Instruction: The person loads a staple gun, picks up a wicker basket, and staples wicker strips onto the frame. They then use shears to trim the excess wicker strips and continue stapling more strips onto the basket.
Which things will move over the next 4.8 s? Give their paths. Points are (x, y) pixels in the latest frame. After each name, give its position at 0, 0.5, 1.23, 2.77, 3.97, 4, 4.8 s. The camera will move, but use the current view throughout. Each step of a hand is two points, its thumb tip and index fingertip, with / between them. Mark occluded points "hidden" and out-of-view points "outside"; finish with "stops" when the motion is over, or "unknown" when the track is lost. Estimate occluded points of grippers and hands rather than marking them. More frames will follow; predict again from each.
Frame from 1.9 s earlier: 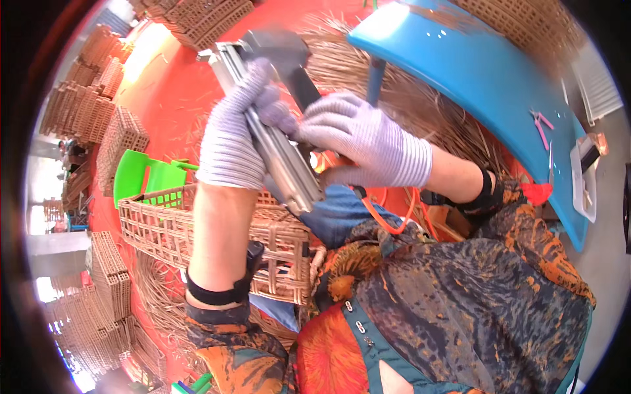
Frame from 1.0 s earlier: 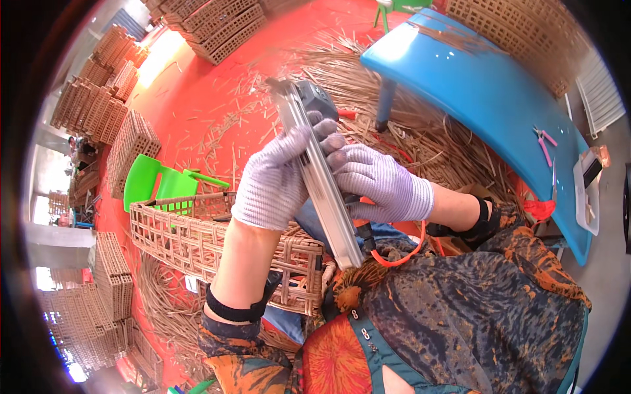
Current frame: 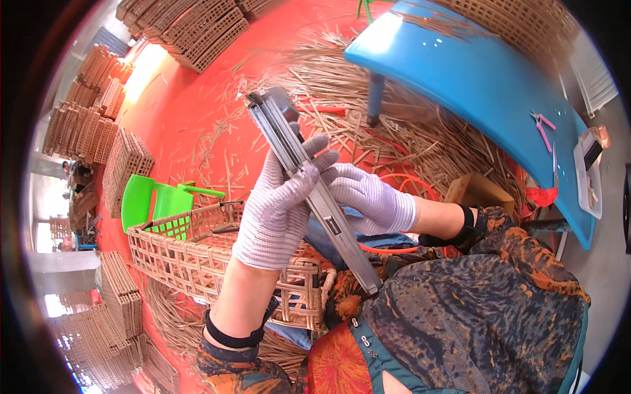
grey pneumatic staple gun: (304, 172) (301, 171) (280, 188) (272, 199) (307, 185) stops
left hand: (311, 165)/(305, 130) (306, 189)/(292, 118) (258, 149)/(270, 137) (250, 169)/(260, 157) (281, 163)/(283, 148) (282, 162)/(284, 148) (283, 159)/(289, 139)
right hand: (338, 221)/(320, 197) (326, 222)/(315, 187) (548, 124)/(555, 122) (573, 176)/(575, 163) (285, 125)/(274, 108) (273, 132)/(263, 115) (257, 148)/(258, 135)

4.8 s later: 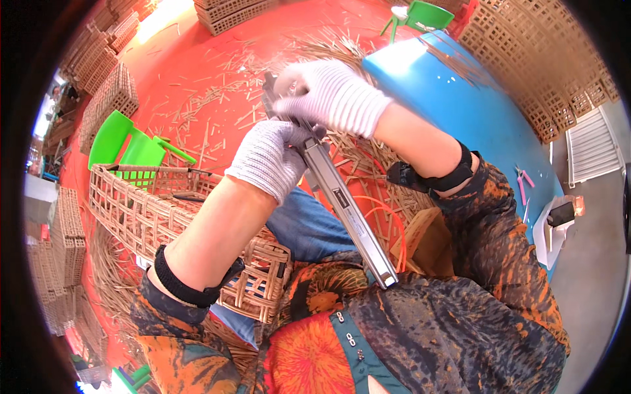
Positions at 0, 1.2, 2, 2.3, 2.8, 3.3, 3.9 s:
grey pneumatic staple gun: (320, 167) (317, 178) (274, 156) (262, 145) (250, 147) (247, 162) (237, 157)
left hand: (304, 130)/(313, 113) (317, 134)/(330, 121) (245, 81)/(255, 89) (219, 69)/(230, 79) (209, 73)/(227, 79) (218, 77)/(237, 86) (209, 84)/(228, 95)
right hand: (279, 107)/(282, 95) (290, 107)/(286, 72) (317, 128)/(316, 101) (313, 211)/(295, 163) (279, 218)/(265, 174) (276, 234)/(265, 191) (264, 236)/(247, 182)

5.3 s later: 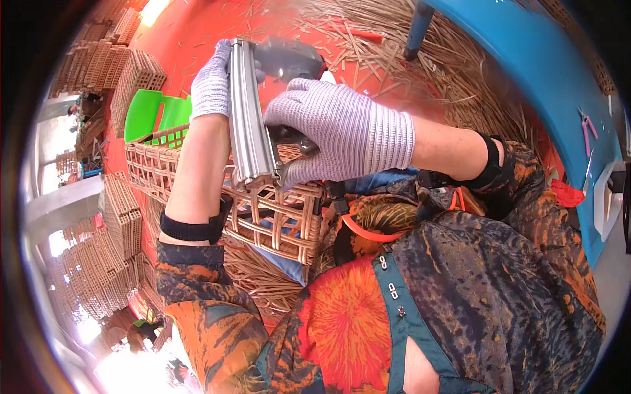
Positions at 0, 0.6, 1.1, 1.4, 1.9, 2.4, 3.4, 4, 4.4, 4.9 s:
grey pneumatic staple gun: (264, 98) (273, 72) (394, 4) (432, 40) outside outside (227, 42) (180, 56) (136, 83) (194, 163)
open-weave wicker basket: (232, 192) (232, 192) (232, 192) (232, 192) (253, 182) (259, 181) (256, 187) (271, 182) (278, 169) (287, 172)
thin wicker strip: hidden hidden hidden (216, 222) (228, 201) (233, 197) (240, 192) (255, 197) (261, 187) (260, 183)
left hand: (224, 39)/(250, 53) (192, 18)/(214, 18) (92, 159)/(101, 131) (169, 233)/(171, 221) (217, 200)/(234, 208) (212, 211)/(229, 197) (238, 202)/(254, 209) (249, 211)/(259, 205) (259, 203)/(266, 189) (259, 195)/(263, 189)
right hand: (286, 183)/(267, 126) (343, 51)/(322, 76) (424, 10)/(399, 11) (438, 52)/(440, 47) outside outside (255, 65)/(273, 38) (196, 69)/(235, 39) (146, 102)/(183, 53) (231, 184)/(210, 153)

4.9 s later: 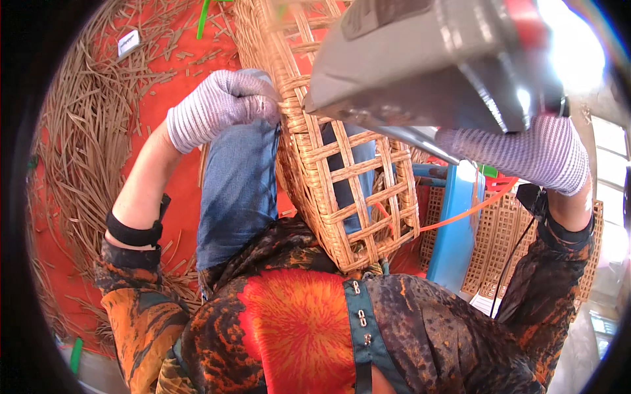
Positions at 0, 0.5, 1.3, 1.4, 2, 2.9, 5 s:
grey pneumatic staple gun: (439, 74) (414, 73) hidden hidden hidden (483, 94) (472, 237)
open-weave wicker basket: (330, 138) (331, 142) (329, 138) (328, 138) (330, 136) (339, 123) (332, 94)
thin wicker strip: (286, 106) (295, 109) (300, 114) (298, 113) (297, 113) (295, 105) (318, 146)
left hand: (274, 114)/(275, 113) (283, 109)/(286, 109) (285, 114)/(287, 115) (285, 115)/(286, 114) (286, 113)/(286, 114) (279, 110)/(278, 112) outside
right hand: (446, 137)/(447, 96) (436, 141)/(421, 98) unknown

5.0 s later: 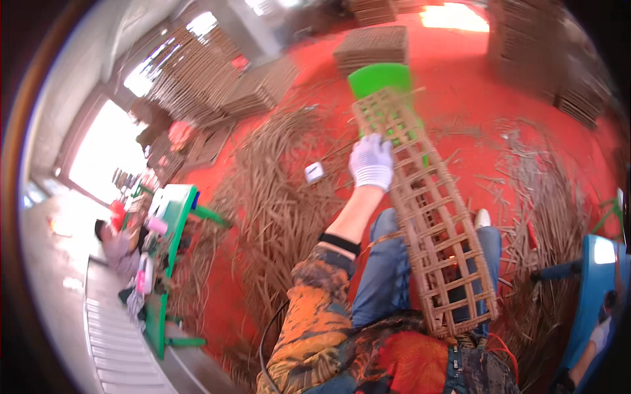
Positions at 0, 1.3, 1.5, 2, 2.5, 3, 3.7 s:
grey pneumatic staple gun: (608, 307) (573, 303) (573, 303) (573, 303) hidden hidden hidden
open-weave wicker basket: (429, 212) (417, 224) (423, 225) (386, 238) (355, 219) (327, 226) (329, 221)
thin wicker strip: hidden (313, 140) (310, 137) (301, 126) (293, 117) (299, 109) (309, 95)
left hand: (383, 145)/(375, 143) (314, 131)/(321, 132) (336, 128)/(343, 130) (337, 140)/(334, 147) (304, 133)/(306, 137) (291, 123)/(283, 125) unknown
right hand: (600, 312)/(610, 304) (456, 235)/(460, 219) (459, 236)/(461, 223) (423, 222)/(419, 227) (383, 189)/(375, 188) (327, 157)/(321, 149) (319, 156)/(316, 146)

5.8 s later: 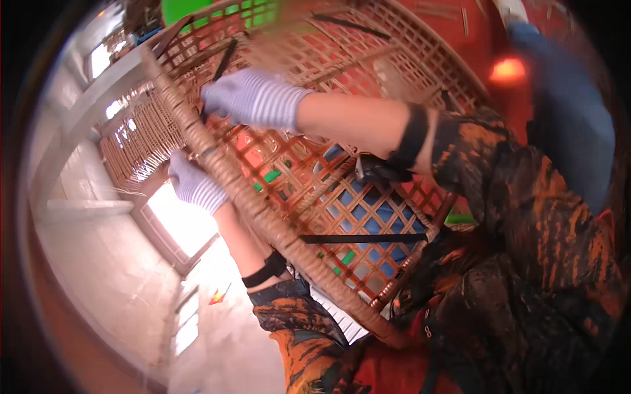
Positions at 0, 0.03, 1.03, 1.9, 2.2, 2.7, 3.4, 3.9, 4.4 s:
open-weave wicker basket: (311, 163) (312, 164) (368, 175) (342, 175) (336, 199) (326, 231) (376, 163) (374, 163) (369, 169)
thin wicker strip: hidden hidden (181, 130) (215, 128) (199, 147) (152, 172) (234, 97) (215, 99) (211, 108)
left hand: (193, 145)/(195, 153) (187, 148)/(191, 157) (196, 110)/(204, 114) (208, 145)/(195, 144) (229, 115)/(223, 115) (222, 104)/(224, 109) (228, 126)/(224, 121) (225, 132)/(224, 129) (222, 133)/(221, 131)
right hand: (207, 105)/(213, 116) (199, 96)/(208, 115) (401, 227)/(423, 157) (198, 139)/(204, 122) (177, 189)/(176, 173) (149, 242)/(145, 226) (193, 99)/(205, 77) (214, 80)/(217, 71) (213, 93)/(216, 71)

